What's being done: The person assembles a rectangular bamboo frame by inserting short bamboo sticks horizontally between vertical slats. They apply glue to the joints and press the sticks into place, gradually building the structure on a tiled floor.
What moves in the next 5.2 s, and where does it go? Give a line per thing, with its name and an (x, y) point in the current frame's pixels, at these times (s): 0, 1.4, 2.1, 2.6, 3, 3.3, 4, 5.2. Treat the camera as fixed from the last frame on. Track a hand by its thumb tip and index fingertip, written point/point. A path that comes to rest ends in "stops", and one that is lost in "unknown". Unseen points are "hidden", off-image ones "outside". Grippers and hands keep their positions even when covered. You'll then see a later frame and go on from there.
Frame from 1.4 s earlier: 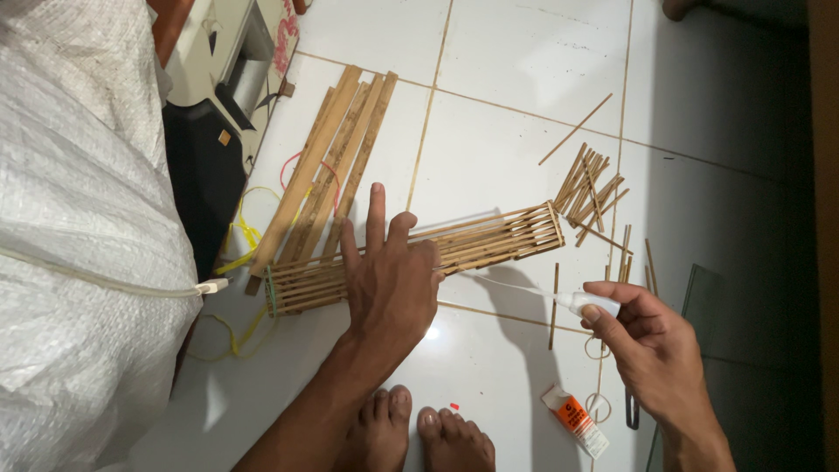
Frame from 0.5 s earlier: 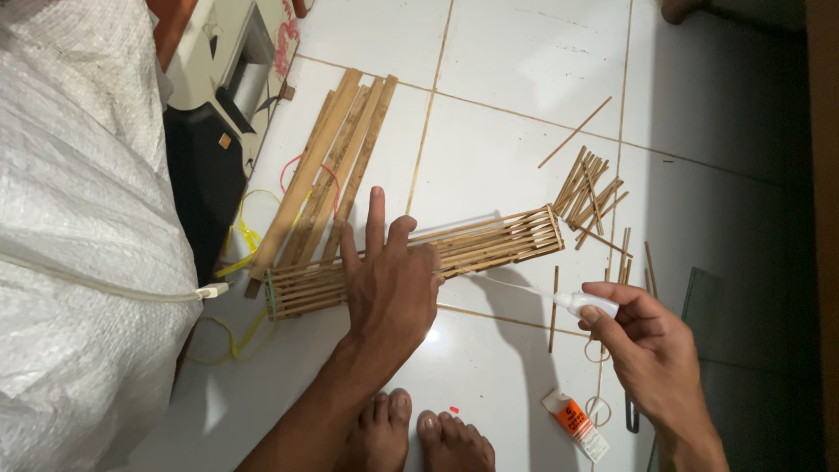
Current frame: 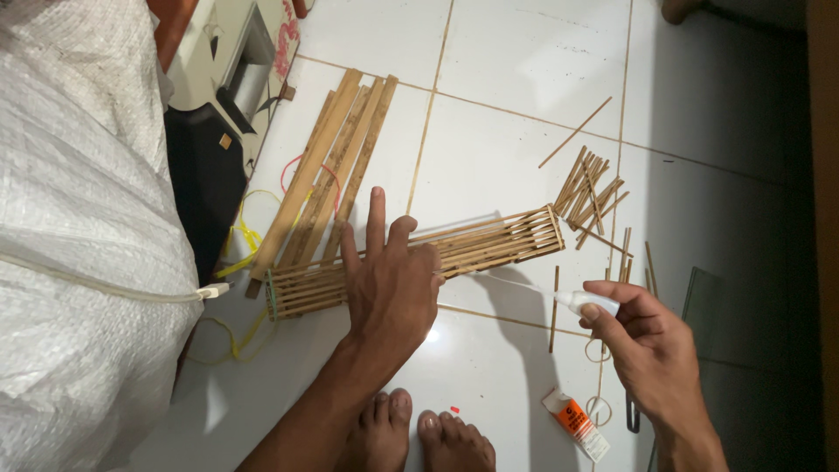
rectangular bamboo frame: (419, 261) (421, 261) (461, 249) stops
small white glue bottle: (590, 304) (621, 307) (560, 288) hidden hidden hidden hidden hidden
left hand: (438, 281)/(431, 271) (440, 280)/(431, 266) (476, 256)/(470, 253) (473, 251)/(469, 255) (475, 255)/(471, 254) (440, 296)/(437, 259) (449, 326)/(445, 323) (453, 267)/(448, 270)
right hand: (589, 313)/(590, 293) (610, 313)/(612, 303) (546, 295)/(577, 278) (522, 263)/(524, 240) (511, 252)/(511, 241) (515, 253)/(512, 241) stops

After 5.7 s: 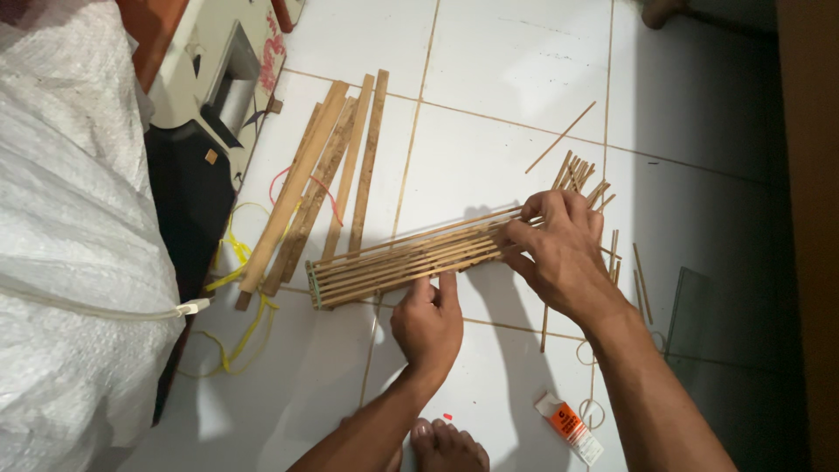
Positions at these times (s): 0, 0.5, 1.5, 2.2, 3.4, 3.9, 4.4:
left hand: (450, 268)/(442, 275) (441, 268)/(440, 270) (437, 270)/(438, 269) (457, 307)/(425, 294) (409, 277)/(411, 273) (409, 275)/(411, 272) (414, 269)/(411, 273)
right hand: (506, 260)/(501, 239) (507, 260)/(502, 239) (506, 261)/(498, 239) (501, 259)/(499, 239) (501, 260)/(500, 242) (502, 261)/(500, 241) (458, 294)/(466, 281)

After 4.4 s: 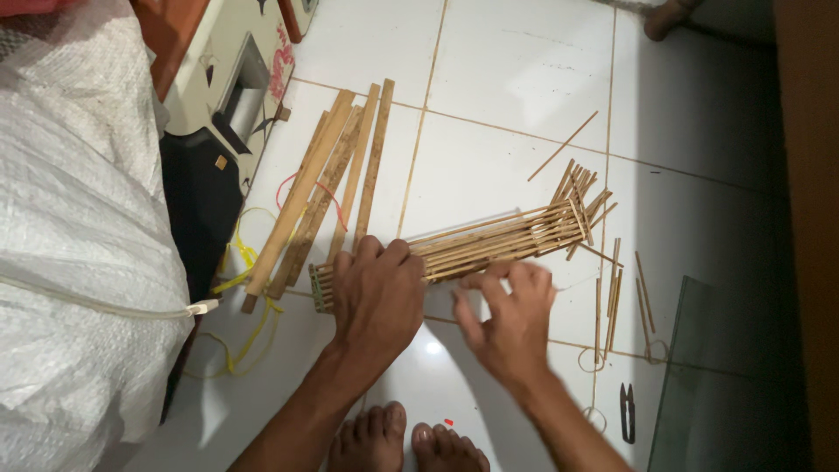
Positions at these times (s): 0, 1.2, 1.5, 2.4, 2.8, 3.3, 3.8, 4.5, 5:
small white glue bottle: hidden (538, 290) (538, 290) (547, 296) (558, 293) (570, 301) (564, 299) stops
right hand: (460, 300)/(468, 287) (428, 285)/(434, 283) (428, 283)/(434, 284) (529, 305)/(565, 295) (551, 299)/(558, 293) (575, 310)/(570, 296) (564, 305)/(559, 289) stops

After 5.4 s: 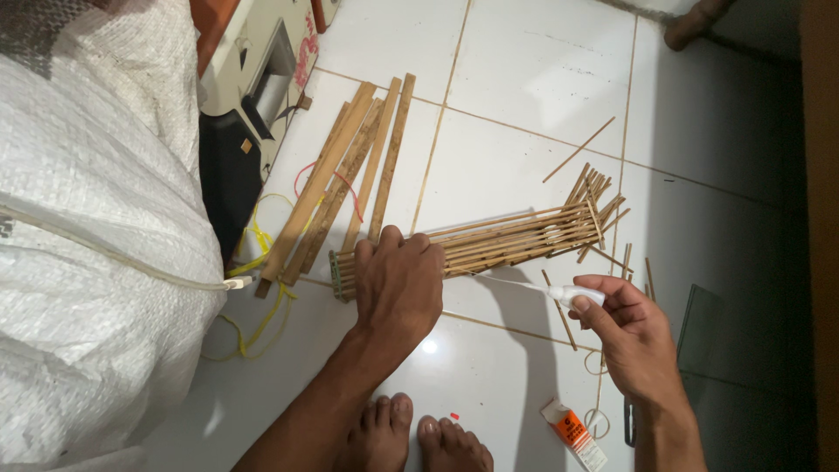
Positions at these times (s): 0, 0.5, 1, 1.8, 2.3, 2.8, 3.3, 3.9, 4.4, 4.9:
small white glue bottle: (578, 296) (578, 296) (579, 298) (598, 308) (576, 312) (546, 308) (538, 303) stops
left hand: (432, 266)/(431, 277) (431, 267)/(430, 278) (431, 268)/(431, 279) (432, 267)/(431, 280) (436, 265)/(433, 276) (441, 259)/(447, 269) (441, 262)/(446, 271) (440, 264)/(448, 267) (407, 290)/(408, 269) (411, 277)/(405, 272)
right hand: (577, 301)/(574, 290) (577, 302)/(576, 289) (577, 302)/(576, 289) (604, 307)/(606, 295) (576, 312)/(587, 300) (535, 312)/(560, 297) (529, 324)/(545, 320) (486, 268)/(488, 257) (484, 263)/(487, 253) (496, 262)/(494, 245)

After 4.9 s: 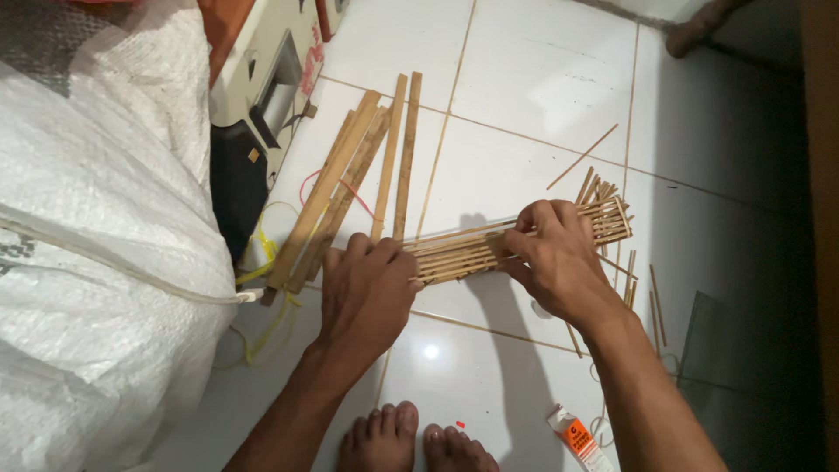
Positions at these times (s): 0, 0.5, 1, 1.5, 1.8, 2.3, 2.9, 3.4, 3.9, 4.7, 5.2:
rectangular bamboo frame: (480, 250) (484, 249) (485, 248) (490, 246) (504, 244) (501, 245) (483, 248) (474, 250) (466, 251) (487, 264) (490, 264)
short thin bamboo stick: (574, 341) (574, 341) (574, 341) (574, 341) (574, 341) (574, 341) (574, 341) (574, 341) (574, 341) (574, 341) (570, 312)
left hand: (418, 283)/(412, 278) (419, 279)/(412, 276) (418, 278)/(413, 275) (443, 293)/(435, 252) (478, 293)/(477, 217) (513, 240)/(516, 231) (505, 245)/(480, 211) (505, 247)/(460, 212) (494, 243)/(448, 211) (527, 265)/(469, 221) (506, 258)/(500, 262)
right hand: (503, 267)/(501, 251) (502, 262)/(504, 248) (495, 301)/(502, 285) (484, 328)/(490, 314) (485, 343)/(491, 325) (499, 357)/(506, 340) (512, 353)/(521, 337) (508, 353)/(518, 334) (497, 340)/(498, 326) (505, 312)/(514, 292) (569, 332)/(584, 328)

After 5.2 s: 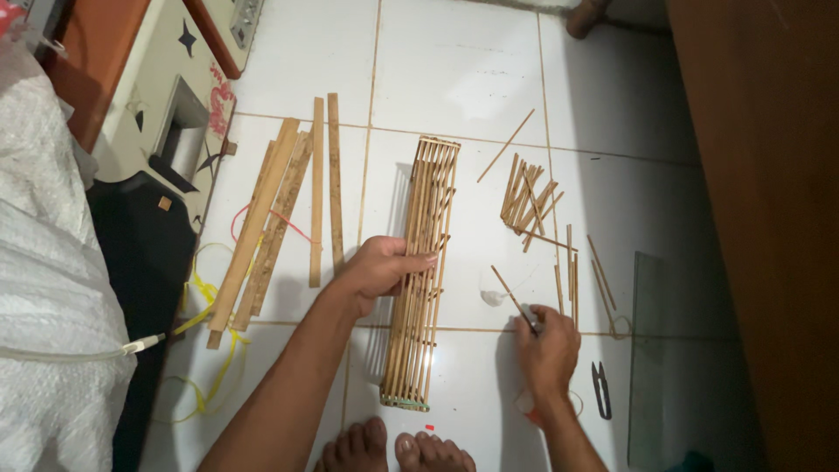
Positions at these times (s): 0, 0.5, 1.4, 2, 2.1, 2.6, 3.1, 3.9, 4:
short thin bamboo stick: (514, 299) (590, 287) (464, 268) (444, 272) (441, 272) (426, 278) (429, 279) (440, 284) (439, 285)
left hand: (433, 260)/(432, 264) (429, 248)/(428, 253) (424, 265)/(425, 268) (427, 264)/(428, 270) (426, 264)/(429, 268) (401, 265)/(409, 275) (414, 289)/(384, 256) (418, 299)/(409, 280) (416, 300)/(404, 278)
right hand: (520, 319)/(534, 312) (582, 293)/(585, 293) (496, 259)/(498, 250) (463, 266)/(473, 257) (461, 263)/(471, 253) (434, 272)/(437, 261) (436, 278)/(439, 266) (473, 275)/(482, 270) (474, 277)/(482, 272)

